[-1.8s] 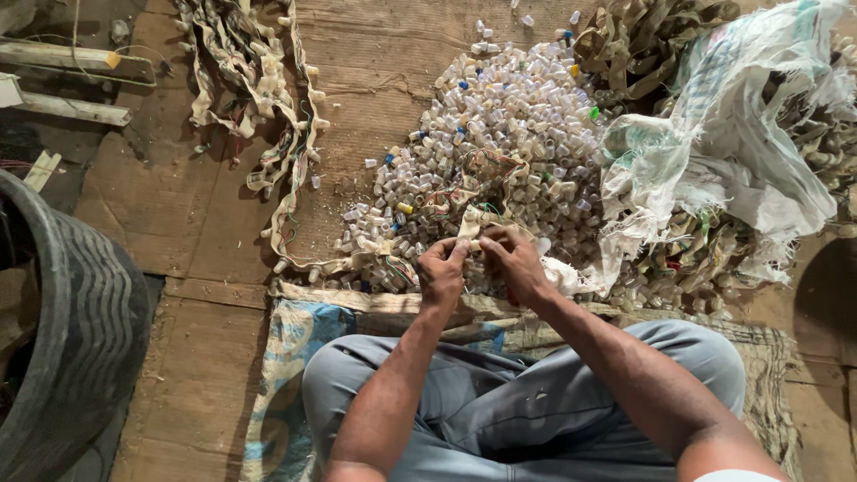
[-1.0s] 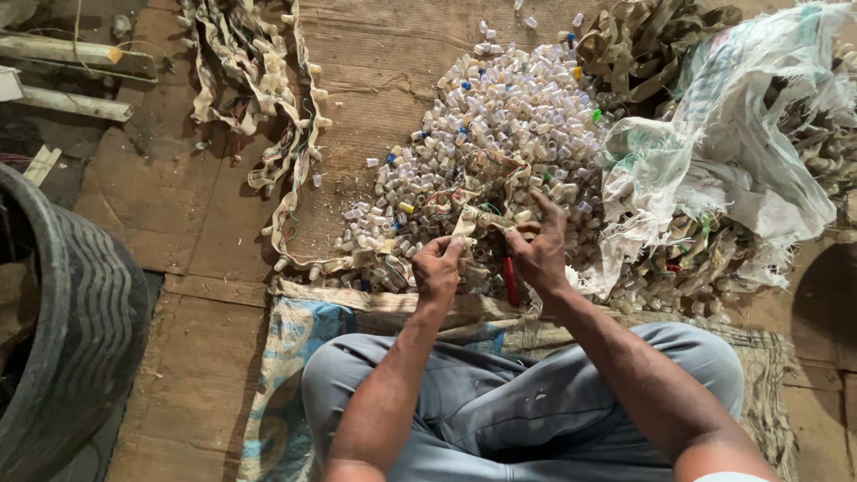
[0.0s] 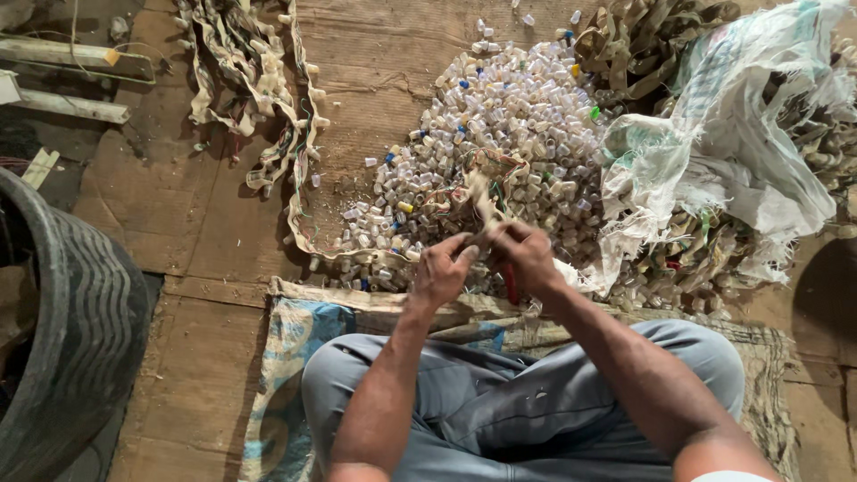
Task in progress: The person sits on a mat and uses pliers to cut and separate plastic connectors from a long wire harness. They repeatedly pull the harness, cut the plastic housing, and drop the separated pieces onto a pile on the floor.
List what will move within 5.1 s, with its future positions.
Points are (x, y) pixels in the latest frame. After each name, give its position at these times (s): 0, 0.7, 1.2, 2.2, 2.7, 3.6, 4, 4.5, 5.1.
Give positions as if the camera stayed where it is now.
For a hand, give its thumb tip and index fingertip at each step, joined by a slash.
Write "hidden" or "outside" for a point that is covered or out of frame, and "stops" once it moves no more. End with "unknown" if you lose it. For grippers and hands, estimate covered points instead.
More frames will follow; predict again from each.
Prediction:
long beige wire harness strip with plastic caps: (482, 230) (475, 243) (471, 246) (469, 243) (475, 235) stops
right hand: (493, 234)/(489, 239) (478, 246)/(480, 236) (490, 235)/(487, 243) (491, 250)/(487, 232) (491, 239)/(498, 224) (482, 243)/(480, 246) (479, 241)/(479, 235) (482, 242)/(480, 244) (482, 242)/(489, 235)

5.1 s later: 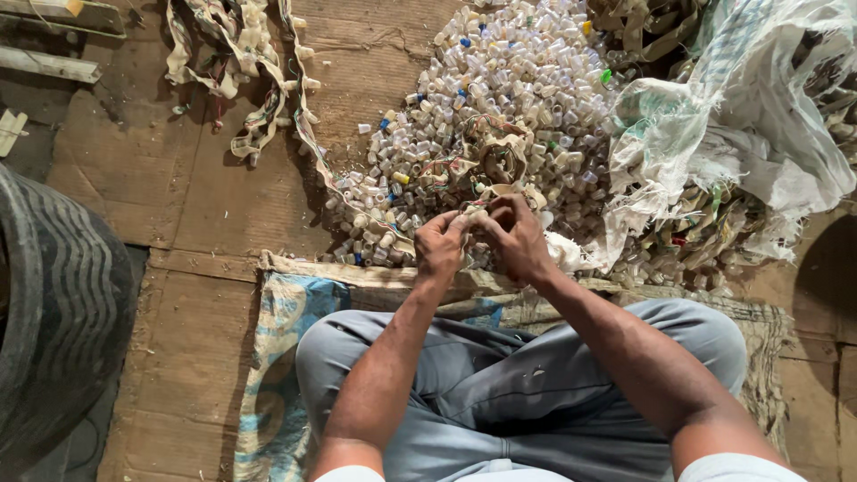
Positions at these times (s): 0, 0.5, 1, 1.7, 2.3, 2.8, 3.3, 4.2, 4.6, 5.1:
long beige wire harness strip with plastic caps: (474, 212) (474, 206) (486, 203) (468, 216) (462, 213) (454, 213) (453, 214) (451, 213) (446, 210) (446, 202)
left hand: (463, 218)/(469, 215) (460, 213)/(452, 205) (471, 236)/(478, 225) (472, 221)/(476, 228) (468, 221)/(472, 224) (457, 217)/(454, 218) (465, 218)/(458, 213) (468, 223)/(452, 216) (463, 224)/(449, 215) (452, 208)/(448, 200)
right hand: (485, 220)/(492, 212) (506, 204)/(500, 200) (515, 197)/(520, 177) (483, 231)/(477, 213) (483, 222)/(479, 217) (485, 221)/(481, 220) (481, 224)/(478, 223) (476, 229)/(474, 223) (498, 212)/(497, 205) (542, 185)/(567, 163)

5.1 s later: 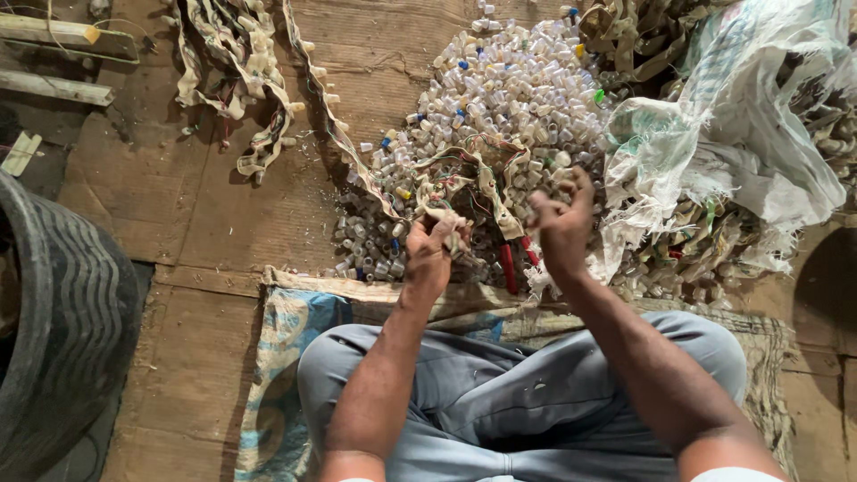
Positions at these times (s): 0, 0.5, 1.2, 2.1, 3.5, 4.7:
long beige wire harness strip with plastic caps: (445, 214) (478, 213) (475, 214) (474, 214) (462, 216) (459, 212)
left hand: (451, 219)/(446, 212) (461, 227)/(464, 203) (473, 236)/(469, 226) (472, 235)/(469, 227) (451, 221)/(452, 217) (470, 229)/(467, 229)
right hand: (539, 197)/(563, 175) (486, 236)/(477, 236) (489, 233)/(486, 237) (487, 230)/(487, 229) (491, 233)/(485, 241) (485, 229)/(482, 235)

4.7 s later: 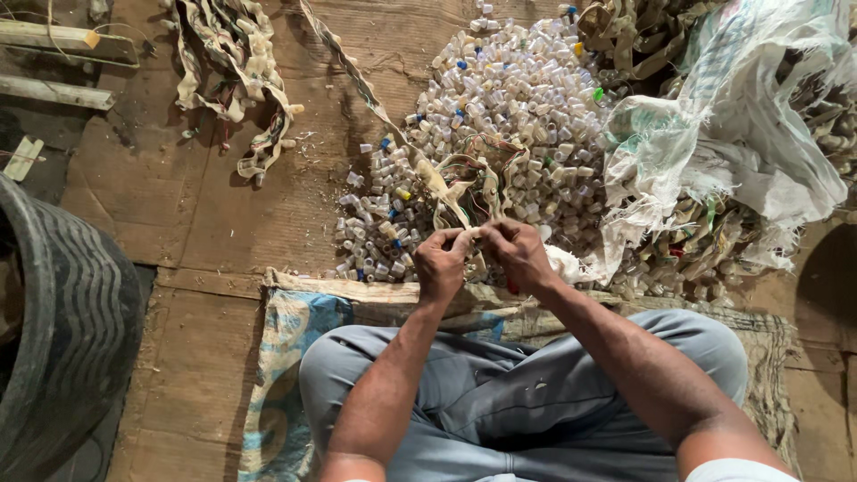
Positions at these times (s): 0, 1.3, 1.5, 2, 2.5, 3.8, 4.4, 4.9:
long beige wire harness strip with plastic caps: (458, 213) (457, 213) (456, 212) (454, 211) (454, 212) (455, 213) (456, 208) (452, 192)
right hand: (485, 230)/(481, 236) (486, 228)/(479, 226) (479, 236)/(478, 226) (484, 225)/(479, 233) (524, 212)/(539, 176) (484, 236)/(480, 222) (497, 210)/(506, 188) (476, 198)/(469, 196)

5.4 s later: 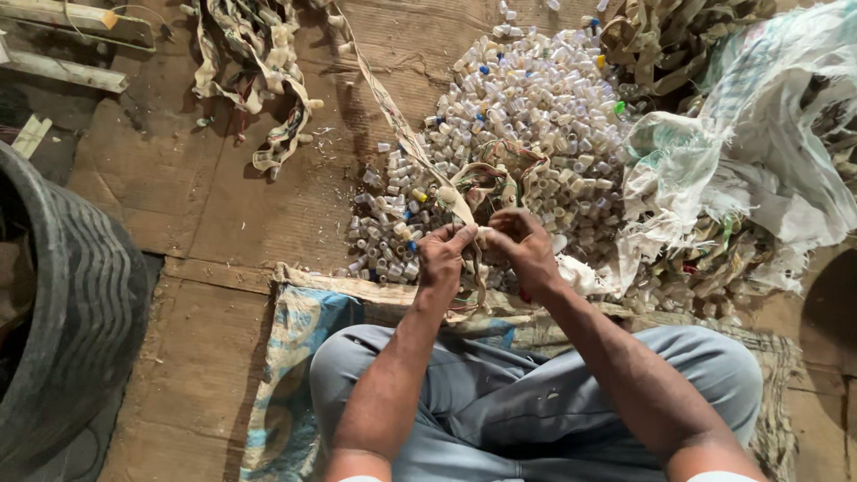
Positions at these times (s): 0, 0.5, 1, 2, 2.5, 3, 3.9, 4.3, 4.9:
long beige wire harness strip with plastic caps: (462, 210) (457, 208) (454, 193) (464, 212) (463, 212) (449, 210) (474, 211) (465, 215) (460, 216)
left hand: (472, 225)/(473, 228) (468, 224)/(467, 226) (477, 241)/(470, 241) (474, 227)/(470, 226) (474, 226)/(468, 224) (455, 217)/(449, 215) (480, 229)/(484, 226) (471, 233)/(468, 233) (466, 230)/(460, 227)
right hand: (494, 236)/(497, 226) (499, 221)/(500, 212) (459, 202)/(469, 190) (494, 227)/(488, 228) (500, 226)/(501, 222) (533, 214)/(524, 209) (502, 232)/(492, 234) (486, 250)/(487, 235) (509, 237)/(502, 224)

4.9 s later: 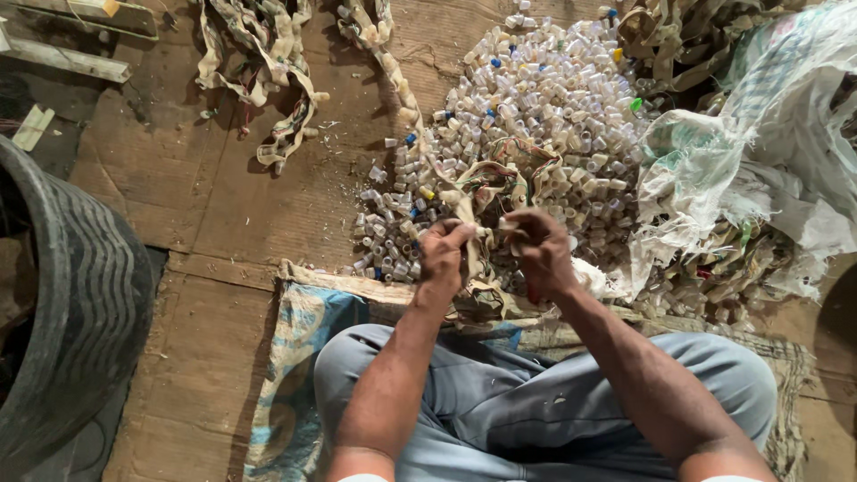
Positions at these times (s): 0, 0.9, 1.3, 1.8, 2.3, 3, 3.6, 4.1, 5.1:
long beige wire harness strip with plastic caps: (465, 212) (470, 203) (477, 208) (474, 207) (479, 209) stops
small white plastic cap: hidden hidden hidden hidden hidden (500, 233) (504, 225) (580, 176) hidden
left hand: (471, 226)/(464, 223) (476, 219)/(475, 222) (484, 230)/(484, 230) (482, 225)/(480, 224) (491, 237)/(488, 240) (493, 233)/(494, 234) stops
right hand: (514, 234)/(508, 221) (494, 222)/(488, 223) (503, 237)/(501, 224) (512, 233)/(507, 227) (506, 201)/(508, 194) (513, 233)/(505, 232) (508, 228)/(505, 217) (577, 188)/(597, 171) (504, 233)/(505, 231)

